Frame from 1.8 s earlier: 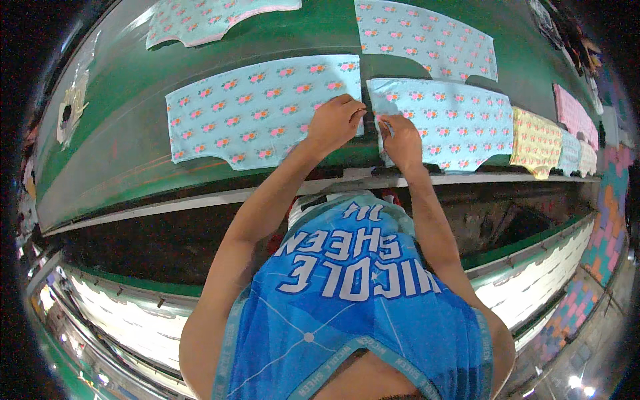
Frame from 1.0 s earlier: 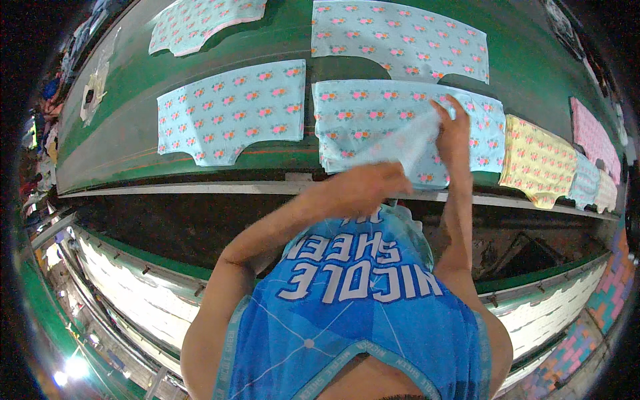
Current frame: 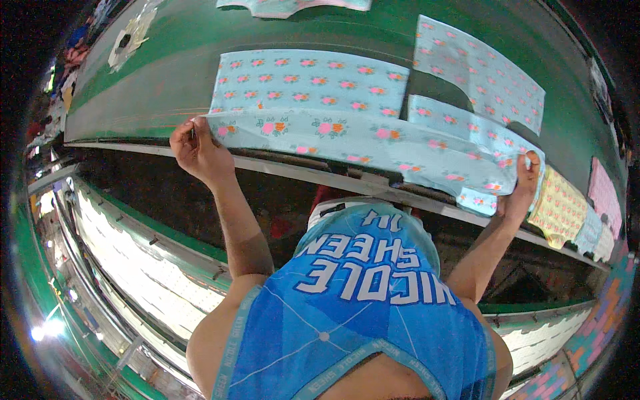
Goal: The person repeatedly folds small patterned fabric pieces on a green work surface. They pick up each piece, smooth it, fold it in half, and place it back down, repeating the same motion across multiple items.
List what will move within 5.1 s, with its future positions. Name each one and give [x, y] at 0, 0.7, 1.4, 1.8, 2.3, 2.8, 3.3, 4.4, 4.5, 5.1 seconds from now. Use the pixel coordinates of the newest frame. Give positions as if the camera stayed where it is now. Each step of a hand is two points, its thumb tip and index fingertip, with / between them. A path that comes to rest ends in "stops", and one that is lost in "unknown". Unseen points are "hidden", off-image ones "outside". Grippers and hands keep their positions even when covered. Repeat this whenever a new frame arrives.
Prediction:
light blue floral fabric piece: [385, 148] [299, 93] [303, 95] stops
light blue floral fabric piece: [465, 128] [465, 128] [465, 128] [465, 128] [465, 128] [465, 128] [486, 163] [487, 165] [490, 176] [475, 194]
left hand: [200, 120]/[190, 122] [217, 62]/[216, 61] [242, 69]/[237, 56] [257, 81]/[250, 61] [300, 150]/[310, 119] [351, 138]/[347, 131] [412, 101]/[408, 95] [461, 173]/[469, 166] [474, 216]/[483, 209] [391, 150]/[398, 148]
right hand: [523, 161]/[529, 151] [398, 113]/[408, 80] [397, 126]/[408, 88] [397, 143]/[408, 102] [394, 142]/[400, 112] [396, 149]/[398, 140] [430, 180]/[429, 169] [485, 146]/[490, 129] [494, 150]/[499, 133] [560, 206]/[563, 193]

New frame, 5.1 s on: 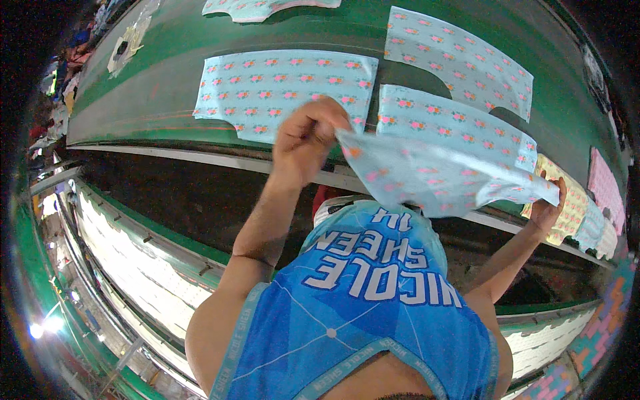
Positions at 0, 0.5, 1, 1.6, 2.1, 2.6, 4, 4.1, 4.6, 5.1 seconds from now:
light blue floral fabric piece: [450, 180] [285, 120] [268, 93] [275, 92] stops
light blue floral fabric piece: [458, 130] [458, 130] [458, 130] [458, 130] [458, 130] [458, 130] [473, 146] stops
left hand: [329, 128]/[337, 125] [165, 115]/[163, 114] [197, 67]/[194, 68] [210, 68]/[206, 66] [223, 69]/[220, 59] [219, 98]/[207, 85] [386, 92]/[383, 89] stops
right hand: [556, 195]/[558, 181] [480, 135]/[480, 115] [390, 97]/[395, 76] [380, 104]/[395, 75] [379, 107]/[396, 76] [371, 132]/[384, 99] [451, 150]/[449, 141] [458, 144]/[455, 135] [447, 132]/[447, 123] [448, 134]/[446, 125]

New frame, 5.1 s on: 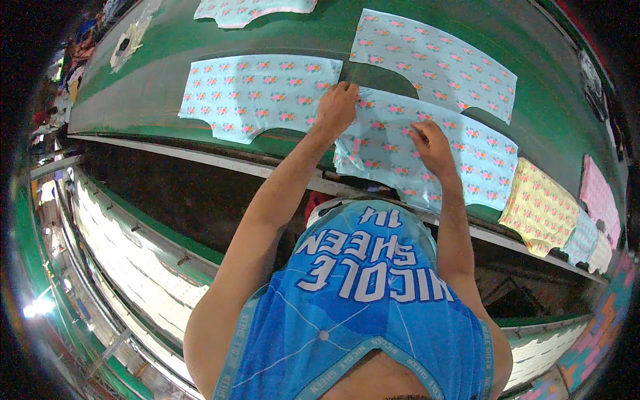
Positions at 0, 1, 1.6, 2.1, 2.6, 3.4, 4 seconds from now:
light blue floral fabric piece: [428, 149] [438, 158] [436, 201] [237, 123] [208, 96] [234, 92] [244, 92]
left hand: [352, 99]/[352, 92] [398, 158]/[404, 151] [312, 202]/[324, 202] [162, 118]/[157, 112] [166, 80]/[164, 76] [199, 68]/[199, 65] [249, 147]/[253, 142]
right hand: [413, 135]/[413, 127] [450, 136]/[449, 116] [538, 192]/[544, 180] [459, 172]/[458, 159] [359, 104]/[371, 78] [331, 114]/[352, 81] [336, 111]/[352, 75]

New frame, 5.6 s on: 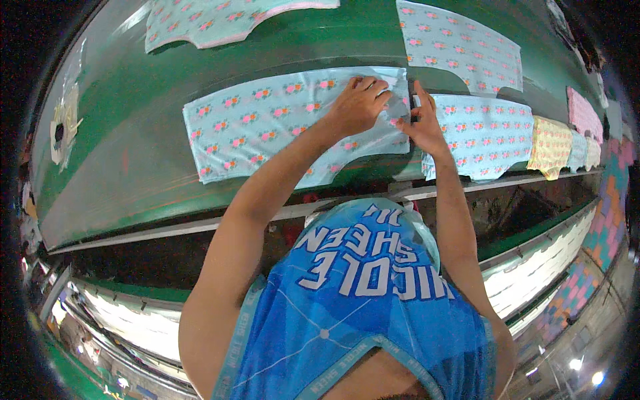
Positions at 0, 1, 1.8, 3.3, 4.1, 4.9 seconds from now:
light blue floral fabric piece: [485, 134] [485, 134] [485, 134] [494, 144] [529, 187] [378, 190]
left hand: [381, 110]/[389, 94] [391, 115]/[394, 86] [228, 123]/[202, 112] [414, 111]/[415, 101] [504, 250]/[520, 250] [196, 210]/[189, 213]
right hand: [395, 122]/[417, 81] [406, 142]/[410, 101] [360, 107]/[372, 79] [490, 130]/[490, 121] [548, 154]/[548, 144] [504, 148]/[494, 137]

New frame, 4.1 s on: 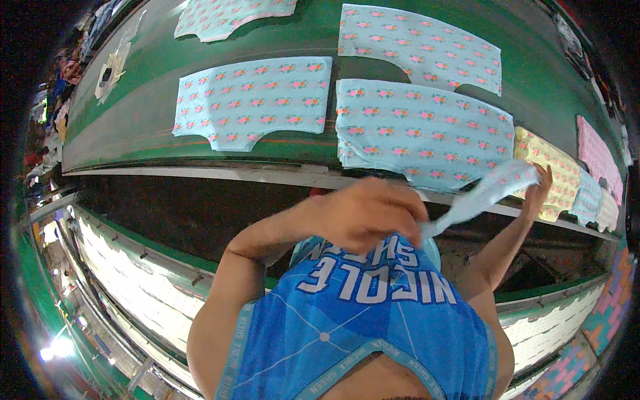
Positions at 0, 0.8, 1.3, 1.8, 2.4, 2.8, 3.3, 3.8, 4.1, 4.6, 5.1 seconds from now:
light blue floral fabric piece: [485, 193] [222, 122] [229, 105] [238, 104] [241, 104] [246, 99] stops
left hand: [383, 238]/[409, 240] [150, 136]/[146, 137] [177, 93]/[175, 87] [189, 90]/[187, 82] [201, 91]/[197, 80] [208, 91]/[199, 78] [201, 110]/[186, 103] [332, 88]/[331, 81] [347, 84]/[346, 81] [345, 87]/[344, 87] [359, 101]/[364, 91]
right hand: [535, 174]/[537, 163] [416, 115]/[406, 107] [356, 71]/[355, 75] [354, 71]/[360, 85] [332, 100]/[345, 87] [326, 125]/[333, 95] [348, 121]/[355, 109] [404, 134]/[407, 126] [452, 146]/[456, 140] [430, 132]/[432, 124] [425, 132]/[427, 118]

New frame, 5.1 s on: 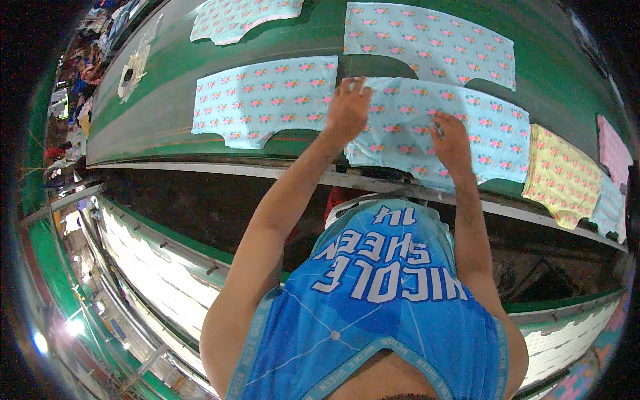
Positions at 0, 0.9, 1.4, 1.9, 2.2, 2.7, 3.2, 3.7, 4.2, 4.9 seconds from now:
light blue floral fabric piece: [438, 133] [427, 167] [256, 120] [241, 108] [256, 104] [258, 106] [255, 106] stops
left hand: [365, 99]/[370, 89] [284, 165]/[289, 158] [171, 127]/[163, 129] [191, 99]/[188, 94] [206, 92]/[203, 85] [206, 93]/[205, 83] [205, 102]/[195, 91] [238, 139]/[237, 124] [244, 138]/[245, 132] [256, 161]/[254, 147]
right hand: [434, 129]/[436, 115] [560, 172]/[561, 155] [464, 80]/[452, 74] [355, 74]/[356, 84] [354, 72]/[362, 89] [356, 69]/[368, 81] [339, 92]/[368, 82] [294, 138]/[284, 127] [260, 135]/[266, 132] [260, 120]/[265, 117]

